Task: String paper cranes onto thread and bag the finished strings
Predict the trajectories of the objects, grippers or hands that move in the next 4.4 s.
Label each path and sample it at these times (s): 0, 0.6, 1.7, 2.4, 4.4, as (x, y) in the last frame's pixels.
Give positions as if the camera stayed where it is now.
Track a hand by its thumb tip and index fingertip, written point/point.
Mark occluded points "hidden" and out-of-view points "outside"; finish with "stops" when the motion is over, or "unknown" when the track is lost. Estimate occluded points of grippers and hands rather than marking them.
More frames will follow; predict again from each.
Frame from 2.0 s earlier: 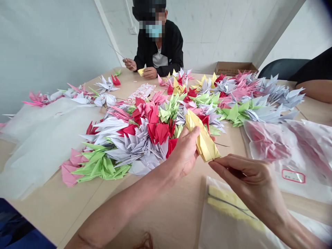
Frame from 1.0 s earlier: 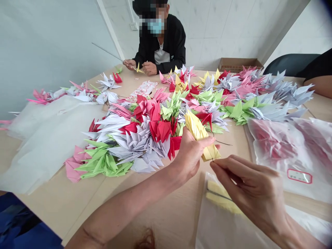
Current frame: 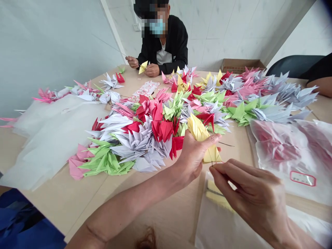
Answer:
string of yellow paper cranes: (203, 138) (203, 140) (214, 150) (221, 165) (219, 159)
right hand: (217, 172)/(215, 178) (214, 174)/(214, 183) (229, 152)/(222, 138) (264, 121)/(240, 131) unknown

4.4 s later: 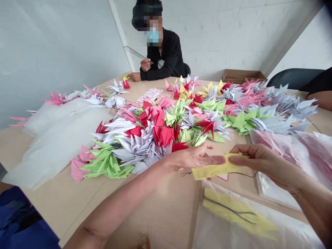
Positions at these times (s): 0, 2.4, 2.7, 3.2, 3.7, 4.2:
string of yellow paper cranes: (217, 167) (220, 160) (214, 161) (212, 164) (218, 164) (214, 165)
left hand: (226, 160)/(223, 157) (208, 171)/(200, 155) (209, 178)/(201, 152) (206, 173)/(207, 158) (208, 175)/(208, 159) (209, 177)/(207, 160)

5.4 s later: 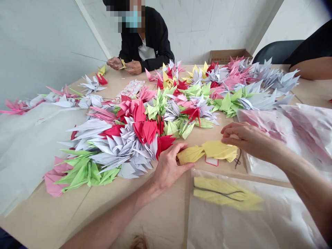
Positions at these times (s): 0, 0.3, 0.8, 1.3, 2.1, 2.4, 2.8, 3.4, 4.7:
left hand: (195, 166)/(190, 147) (197, 163)/(185, 141) (194, 166)/(188, 141) (194, 164)/(188, 144) (196, 160)/(185, 140) (195, 158)/(184, 140) (194, 157)/(186, 141) (198, 163)/(193, 145) (193, 156)/(192, 161)
right hand: (222, 138)/(224, 142) (226, 136)/(227, 138) (209, 146)/(209, 151) (214, 143)/(215, 148) (227, 137)/(225, 137) (211, 144)/(207, 142) (211, 149)/(200, 143) (212, 154)/(214, 158) (213, 153)/(211, 161)

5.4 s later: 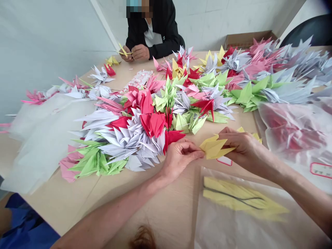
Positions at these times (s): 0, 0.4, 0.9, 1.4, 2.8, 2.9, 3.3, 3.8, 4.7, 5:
string of yellow paper cranes: (219, 147) (218, 146) (219, 145) (217, 147) (224, 154) (224, 152) (224, 143) (223, 145) stops
left hand: (205, 154)/(203, 154) (206, 155)/(198, 151) (207, 156)/(201, 145) (210, 155)/(203, 143) (211, 165)/(209, 147) (211, 163)/(207, 144) (208, 157)/(201, 138) (209, 160)/(206, 140) (209, 160)/(202, 140) (209, 160)/(200, 142)
right hand: (229, 152)/(219, 158) (225, 151)/(220, 157) (227, 151)/(216, 156) (218, 150)/(217, 157) (235, 145)/(243, 148) (236, 142)/(245, 147) (238, 135)/(244, 138) (235, 133)/(238, 136) (235, 139)/(237, 142) (234, 138)/(237, 142)

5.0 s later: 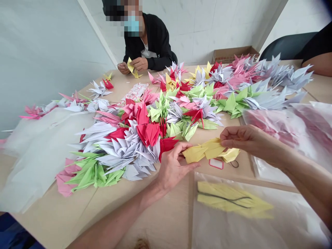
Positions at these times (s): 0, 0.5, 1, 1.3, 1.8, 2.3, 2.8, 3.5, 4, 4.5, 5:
string of yellow paper cranes: (210, 150) (209, 152) (208, 152) (204, 153) (203, 149) (210, 151) (208, 151) (199, 152) (206, 152) (205, 153) (205, 155)
left hand: (201, 165)/(193, 148) (201, 167)/(191, 151) (201, 165)/(193, 148) (201, 163)/(195, 146) (199, 156)/(192, 144) (197, 156)/(192, 144) (198, 158)/(194, 144) (204, 162)/(197, 147) (203, 162)/(196, 148) (203, 168)/(195, 149) (206, 171)/(198, 150)
right hand: (220, 143)/(224, 146) (220, 146)/(226, 151) (214, 143)/(217, 147) (208, 144)/(210, 150) (207, 160)/(205, 130) (217, 151)/(216, 145) (214, 147)/(210, 148) (209, 156)/(200, 158) (215, 152)/(210, 153) (214, 151)/(212, 152) (213, 155)/(210, 155)

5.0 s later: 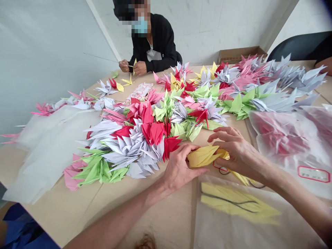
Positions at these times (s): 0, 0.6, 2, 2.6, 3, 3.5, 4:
string of yellow paper cranes: (210, 156) (208, 157) (220, 155) (217, 154) (215, 154) (213, 153) (211, 160)
left hand: (211, 172)/(202, 151) (205, 167)/(201, 151) (202, 164)/(199, 149) (202, 164)/(200, 148) (201, 164)/(198, 148) (204, 164)/(199, 147) (206, 164)/(199, 145)
right hand: (218, 156)/(215, 156) (216, 156)/(213, 157) (228, 143)/(232, 148) (227, 140)/(231, 149) (225, 144)/(227, 151) (224, 142)/(224, 150) (214, 145)/(213, 149)

